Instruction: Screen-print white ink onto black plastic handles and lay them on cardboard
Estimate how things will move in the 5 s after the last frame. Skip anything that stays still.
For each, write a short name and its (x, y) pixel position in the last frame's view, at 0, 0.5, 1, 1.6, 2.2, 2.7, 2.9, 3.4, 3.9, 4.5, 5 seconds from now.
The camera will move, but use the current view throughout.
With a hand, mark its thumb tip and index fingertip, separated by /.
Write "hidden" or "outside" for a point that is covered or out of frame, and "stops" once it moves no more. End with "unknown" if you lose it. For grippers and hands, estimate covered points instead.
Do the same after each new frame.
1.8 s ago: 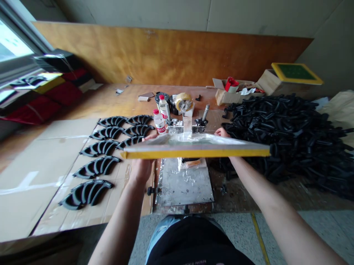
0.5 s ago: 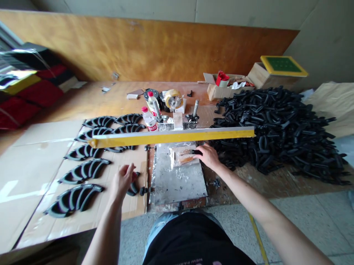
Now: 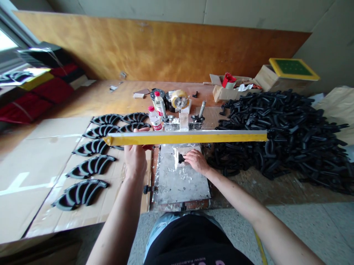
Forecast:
screen-printing frame with yellow edge: (185, 137) (184, 168) (183, 168) (183, 169) (186, 160) (182, 136) (182, 136) (182, 136) (182, 136) (186, 138) (184, 168)
small wooden squeegee: (184, 121) (184, 121) (185, 138) (179, 151) (185, 122) (185, 122) (185, 122) (185, 122) (185, 122) (185, 122) (183, 134)
black plastic handle: (183, 158) hidden hidden hidden hidden (171, 167) (144, 186) (125, 188) hidden hidden (123, 189)
black plastic handle: hidden hidden hidden hidden hidden hidden hidden hidden (214, 156) (185, 156) hidden
left hand: (139, 130)/(148, 134) (149, 161)/(154, 160) (160, 173)/(158, 167) (160, 172)/(158, 167) (144, 154)/(152, 150) (173, 169)/(178, 171) (142, 183)/(151, 190) (131, 188)/(127, 200) (136, 165)/(136, 172) (137, 131)/(149, 132) (161, 171)/(158, 164)
right hand: (185, 161)/(183, 159) (208, 140)/(205, 138) (187, 141)/(186, 140) (187, 156)/(185, 158) (205, 126)/(204, 121) (180, 170)/(179, 168) (200, 162)/(199, 163) (211, 155)/(212, 153) (216, 158)/(217, 158) (194, 155)/(193, 154) (186, 138)/(184, 132)

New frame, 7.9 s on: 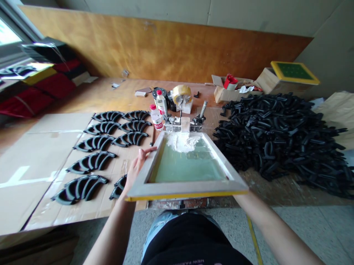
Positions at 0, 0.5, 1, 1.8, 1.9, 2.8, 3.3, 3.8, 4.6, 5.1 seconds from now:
screen-printing frame with yellow edge: (186, 160) (184, 166) (184, 166) (191, 133) (187, 133) stops
small wooden squeegee: (185, 125) (181, 145) (185, 157) (188, 119) stops
black plastic handle: (138, 174) (138, 174) (138, 174) (138, 174) (138, 174) (134, 171) (138, 152) stops
black plastic handle: (131, 178) (131, 178) (131, 178) (131, 178) (131, 178) (127, 177) (133, 153) stops
black plastic handle: (124, 184) (124, 184) (124, 184) (124, 184) (124, 184) (117, 184) (128, 155) stops
black plastic handle: (115, 194) (115, 194) (115, 194) (115, 194) (115, 194) (109, 192) (122, 157) stops
black plastic handle: hidden hidden hidden (186, 154) (183, 154) (103, 201) (116, 161) stops
black plastic handle: hidden hidden hidden hidden hidden hidden hidden hidden (215, 144) (182, 153)
left hand: (145, 150)/(157, 150) (161, 170)/(157, 164) (160, 170)/(158, 164) (149, 137)/(156, 135) (162, 153)/(168, 153) (119, 195)/(127, 203) (119, 165)/(120, 168) (122, 179)/(121, 179) (141, 176)/(139, 174) (145, 170)/(144, 168)
right hand: (203, 146)/(204, 148) (186, 148)/(183, 148) (189, 157)/(183, 158) (193, 158)/(191, 153) (190, 159)/(188, 157) (132, 183)/(135, 178) (128, 169)/(132, 157) (190, 142)/(192, 138) (213, 148)/(211, 143) (181, 155)/(176, 149)

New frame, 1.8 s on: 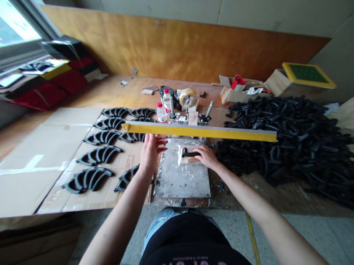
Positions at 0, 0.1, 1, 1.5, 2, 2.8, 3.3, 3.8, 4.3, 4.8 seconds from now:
screen-printing frame with yellow edge: (196, 132) (193, 132) (193, 132) (193, 132) (193, 132) (193, 132) (193, 132) (193, 146) (188, 166) (188, 167)
small wooden squeegee: (193, 118) (193, 118) (193, 118) (193, 118) (193, 118) (193, 118) (193, 118) (193, 118) (190, 139) (188, 152)
black plastic handle: (142, 170) (142, 170) (137, 167) (143, 149) stops
black plastic handle: (136, 174) (136, 174) (130, 172) (138, 149) stops
black plastic handle: (129, 178) (129, 178) (121, 178) (133, 150) stops
black plastic handle: (121, 185) (121, 185) (113, 185) (128, 152) stops
black plastic handle: (190, 153) (187, 153) (107, 193) (121, 156) stops
black plastic handle: hidden hidden hidden hidden hidden (219, 145) (186, 152) hidden hidden hidden
left hand: (155, 134)/(162, 133) (166, 150)/(172, 151) (122, 189)/(130, 198) (124, 160)/(124, 163) (127, 174)/(125, 174) (145, 172)/(143, 170) (148, 166)/(148, 164) (147, 135)/(157, 136) (164, 164)/(162, 159) (164, 164)/(162, 159)
right hand: (196, 157)/(194, 152) (193, 159)/(192, 156) (135, 178)/(139, 174) (132, 164)/(136, 154) (194, 142)/(196, 138) (217, 149)/(215, 144) (185, 154)/(180, 148) unknown

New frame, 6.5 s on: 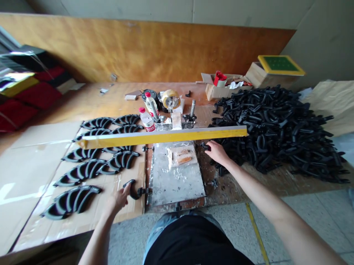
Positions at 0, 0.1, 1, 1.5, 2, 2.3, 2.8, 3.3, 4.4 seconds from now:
screen-printing frame with yellow edge: (170, 136) (170, 136) (178, 167) (178, 168) (178, 168) (174, 130) (169, 136) (169, 136) (177, 168)
small wooden squeegee: (176, 120) (176, 120) (175, 134) (174, 152) (177, 128) (177, 118) (177, 118) (177, 118) (177, 142)
black plastic handle: (206, 147) (192, 149) hidden hidden hidden (180, 156) (146, 186) (125, 193) (124, 192)
right hand: (206, 151)/(205, 150) (196, 153)/(195, 150) (178, 139)/(175, 133) (180, 155)/(179, 157) (184, 126)/(183, 114) (192, 146)/(192, 142) (190, 165)/(186, 166) (210, 152)/(209, 149) (177, 145)/(177, 144)

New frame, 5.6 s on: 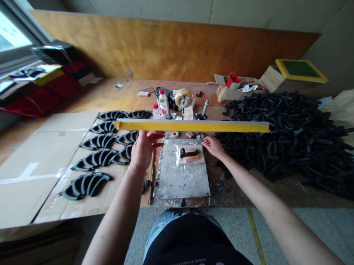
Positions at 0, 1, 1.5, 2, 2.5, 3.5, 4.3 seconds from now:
screen-printing frame with yellow edge: (190, 126) (191, 130) (191, 130) (191, 130) (186, 165) (185, 166) (180, 134)
small wooden squeegee: (188, 114) (188, 114) (188, 114) (188, 114) (188, 131) (184, 135) (191, 121)
black plastic handle: (188, 153) (128, 184) stops
black plastic handle: hidden hidden hidden (186, 153) hidden hidden (169, 168)
left hand: (143, 129)/(155, 127) (131, 184)/(132, 195) (125, 175)/(126, 184) (142, 124)/(154, 128) (163, 167)/(160, 159) (160, 163)/(159, 157) (174, 167)/(180, 170)
right hand: (203, 142)/(203, 138) (231, 149)/(227, 148) (232, 144)/(227, 141) (191, 157)/(187, 154) (193, 135)/(192, 126) (186, 141)/(182, 132) (183, 169)/(182, 168)

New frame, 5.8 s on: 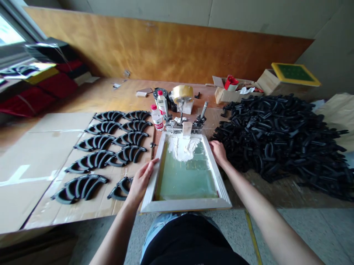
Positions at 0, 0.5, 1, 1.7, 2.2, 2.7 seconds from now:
screen-printing frame with yellow edge: (185, 168) (184, 167) (185, 167) (189, 134) (207, 125) (207, 125)
small wooden squeegee: (187, 129) (181, 152) (185, 159) (185, 117) stops
black plastic handle: hidden hidden hidden (187, 155) (146, 191) (106, 207)
left hand: (154, 163)/(157, 160) (161, 172)/(158, 164) (161, 171)/(158, 164) (145, 132)/(153, 129) (139, 191)/(151, 196) (111, 203)/(117, 213)

